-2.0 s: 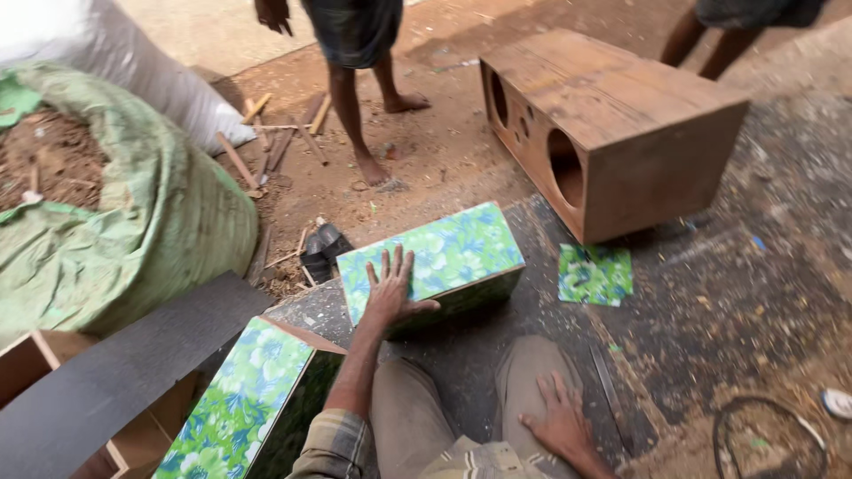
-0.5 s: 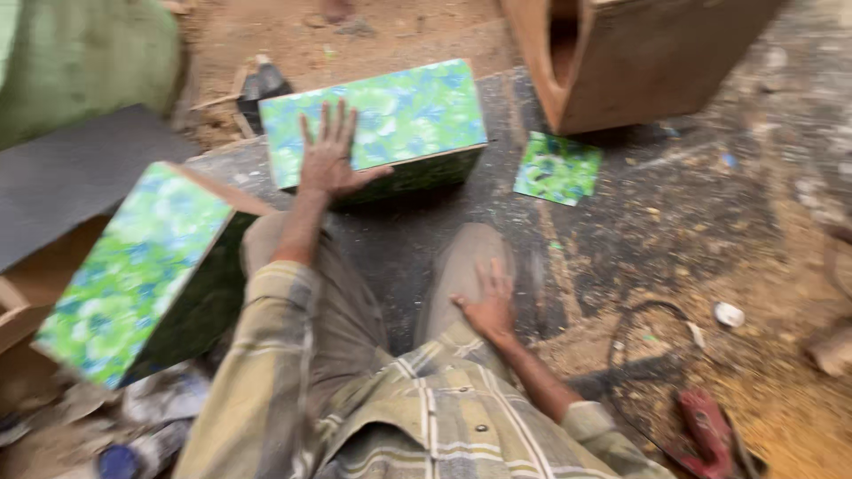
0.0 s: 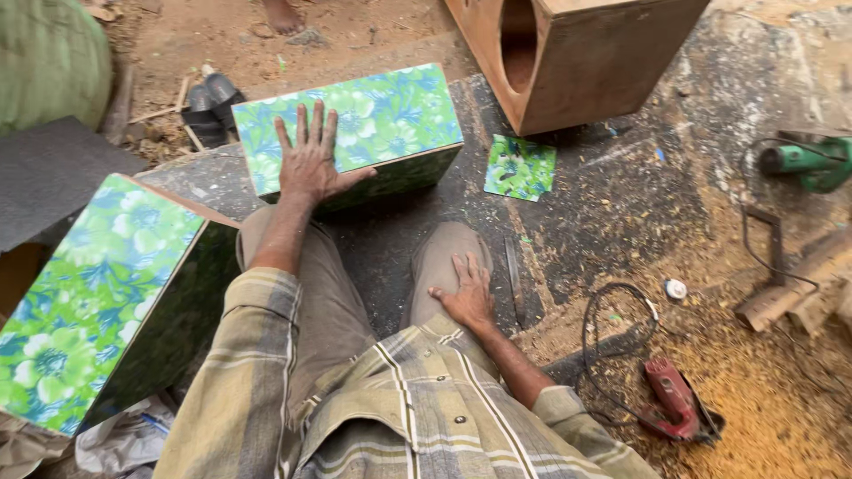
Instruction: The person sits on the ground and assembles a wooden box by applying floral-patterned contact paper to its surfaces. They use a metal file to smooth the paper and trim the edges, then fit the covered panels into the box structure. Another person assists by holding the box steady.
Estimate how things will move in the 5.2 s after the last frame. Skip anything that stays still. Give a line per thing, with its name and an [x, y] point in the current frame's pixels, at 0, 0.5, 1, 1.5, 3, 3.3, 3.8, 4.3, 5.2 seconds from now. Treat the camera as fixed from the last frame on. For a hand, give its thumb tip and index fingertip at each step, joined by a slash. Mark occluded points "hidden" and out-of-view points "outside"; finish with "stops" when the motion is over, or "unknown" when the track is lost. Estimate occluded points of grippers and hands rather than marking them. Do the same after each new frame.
left hand: [377, 176]/[334, 110] [381, 175]/[349, 109] [369, 169]/[329, 88] [365, 175]/[331, 97] [371, 187]/[343, 111] [364, 182]/[335, 105] [362, 175]/[329, 99] [421, 176]/[402, 113] [403, 178]/[377, 104]
right hand: [430, 293]/[456, 255] [439, 291]/[465, 255] [436, 288]/[461, 250] [433, 288]/[459, 251] [432, 298]/[459, 261] [429, 293]/[456, 256] [430, 287]/[459, 251] [479, 293]/[505, 261] [461, 296]/[489, 264]

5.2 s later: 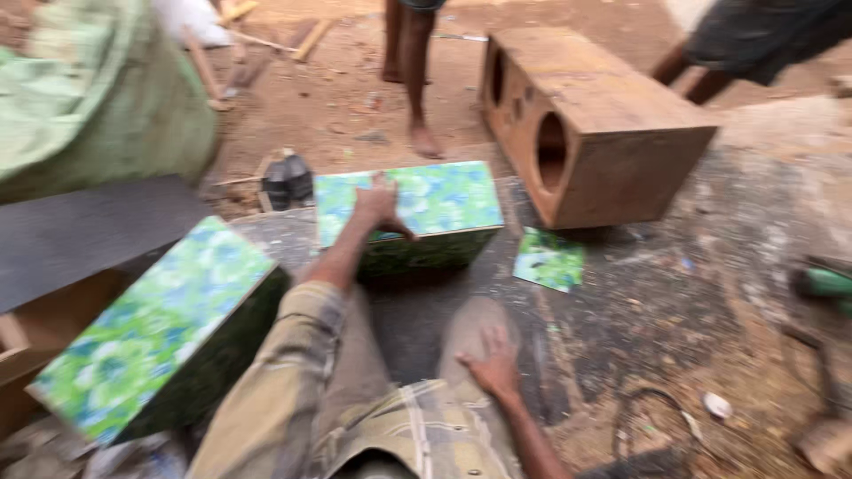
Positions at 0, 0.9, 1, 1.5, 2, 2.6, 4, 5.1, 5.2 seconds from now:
small square floral laminate piece: [549, 259] [549, 259] [549, 259] [549, 259] [549, 259] [549, 259] [550, 224] [588, 249] [610, 267]
left hand: [411, 244]/[392, 181] [354, 241]/[327, 183] [360, 241]/[335, 182] [369, 239]/[332, 176] [366, 227]/[334, 186] [402, 228]/[378, 176] [393, 241]/[368, 183] [387, 235]/[366, 179] [386, 232]/[363, 176]
right hand: [463, 359]/[490, 329] [409, 351]/[434, 319] [410, 355]/[435, 322] [413, 349]/[437, 313] [419, 350]/[443, 311] [489, 318]/[498, 320] [514, 275]/[565, 264] [542, 296]/[544, 304] [549, 313]/[552, 324]

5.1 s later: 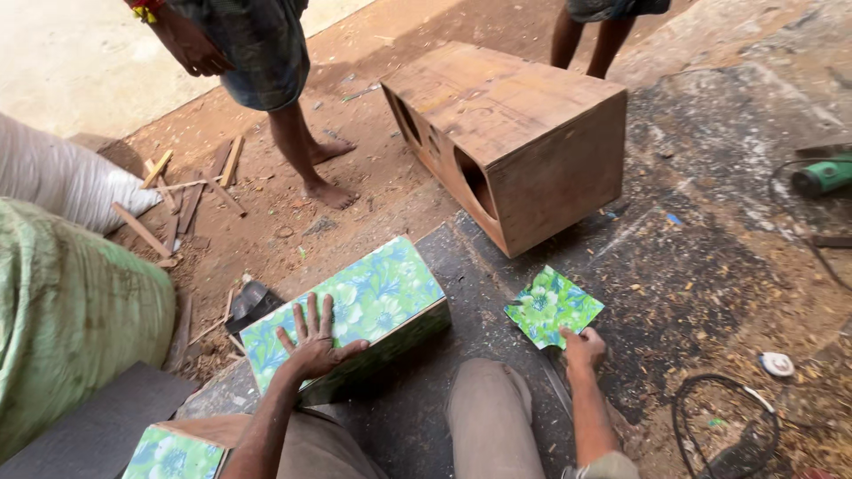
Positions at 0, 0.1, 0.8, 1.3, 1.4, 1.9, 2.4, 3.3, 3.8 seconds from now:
small square floral laminate piece: [552, 307] [574, 331] [463, 423] [409, 474] [398, 467] [362, 473] outside outside hidden
left hand: [365, 348]/[325, 297] [363, 345]/[321, 296] [393, 425]/[348, 391] [380, 456]/[384, 447] [371, 453]/[376, 443] [340, 474]/[341, 459] outside outside outside
right hand: [560, 324]/[567, 331] [573, 345]/[581, 356] [504, 406]/[515, 414] [485, 426]/[491, 414] [478, 431]/[484, 403] unknown

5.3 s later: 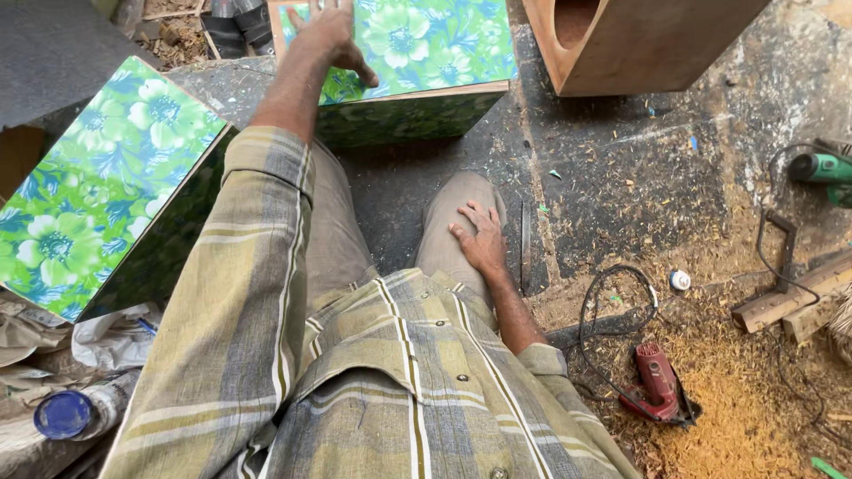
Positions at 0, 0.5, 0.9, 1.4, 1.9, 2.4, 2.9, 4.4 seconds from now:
wooden box with floral-covered sides: [397, 98] [397, 98] [397, 98] [397, 98] [397, 98] [397, 98] [397, 98] [482, 58]
rectangular floral laminate sheet: [406, 44] [313, 88] [215, 134] [41, 216] [21, 224] [252, 86] stops
right hand: [452, 229]/[460, 210] [445, 228]/[453, 211] [444, 235]/[451, 217] [446, 235]/[454, 215] [436, 234]/[444, 215] [456, 216]/[466, 197] [491, 108]/[513, 107] outside

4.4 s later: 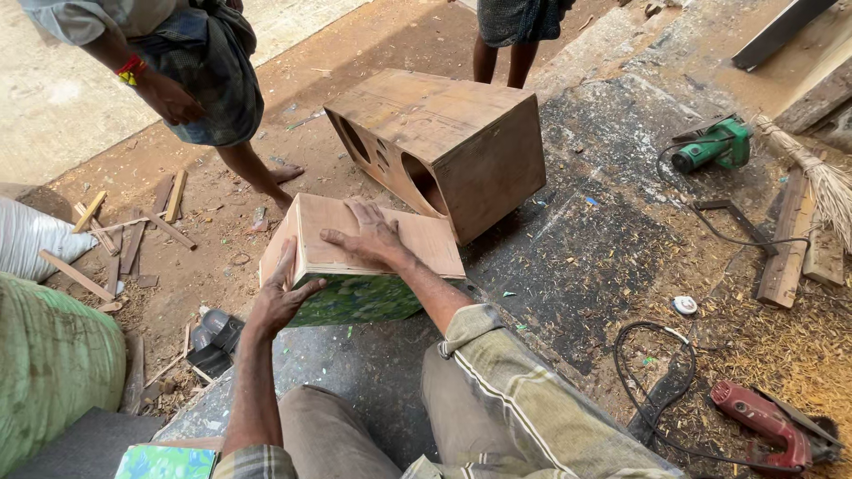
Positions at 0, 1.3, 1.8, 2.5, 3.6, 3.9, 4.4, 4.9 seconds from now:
wooden box with floral-covered sides: [362, 263] [361, 326] [369, 315] [345, 316] [344, 345] [340, 345] stops
left hand: [328, 288]/[295, 242] [296, 354]/[297, 355] [310, 380]/[292, 372] [294, 362]/[275, 360] [357, 322]/[318, 294] [346, 319]/[315, 291] [286, 308]/[264, 312] [271, 308]/[267, 325]
right hand: [327, 239]/[355, 203] [430, 236]/[432, 265] [414, 250]/[414, 273] [401, 272]/[392, 274] [391, 320]/[406, 280] [351, 314]/[365, 272] [352, 317]/[365, 276] [321, 383]/[321, 330]

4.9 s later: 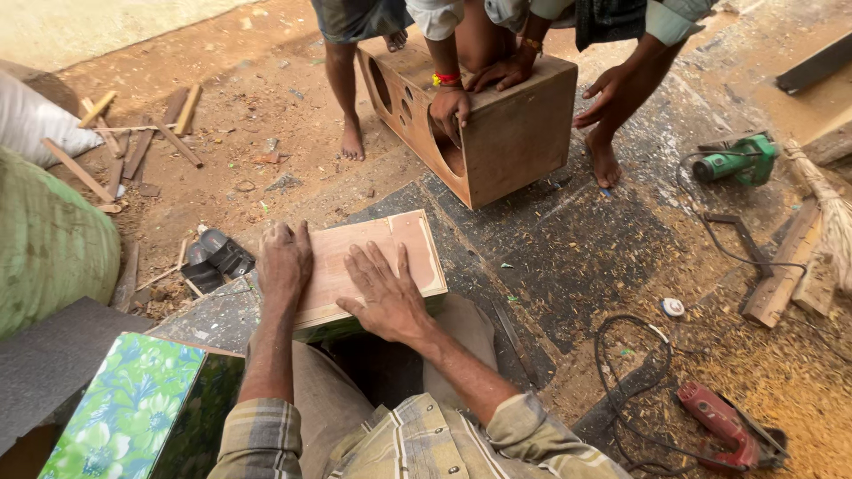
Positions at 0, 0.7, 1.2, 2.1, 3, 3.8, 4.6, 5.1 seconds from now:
wooden box with floral-covered sides: [357, 277] [409, 263] [392, 278] [379, 282] [360, 305] [334, 344] [357, 315] [249, 410]
long floral laminate sheet with dark grey back: [56, 362] [56, 362] [56, 362] [56, 362] [56, 362] hidden hidden outside
left hand: [305, 224]/[296, 241] [347, 215]/[342, 229] [326, 236]/[308, 246] [324, 236]/[316, 261] [290, 271]/[291, 283] unknown
right hand: [344, 302]/[353, 254] [455, 233]/[472, 220] [448, 239]/[451, 239] [446, 243]/[444, 244] [418, 255]/[425, 249] [266, 356]/[267, 310] [291, 324]/[290, 283] [117, 373]/[100, 254]

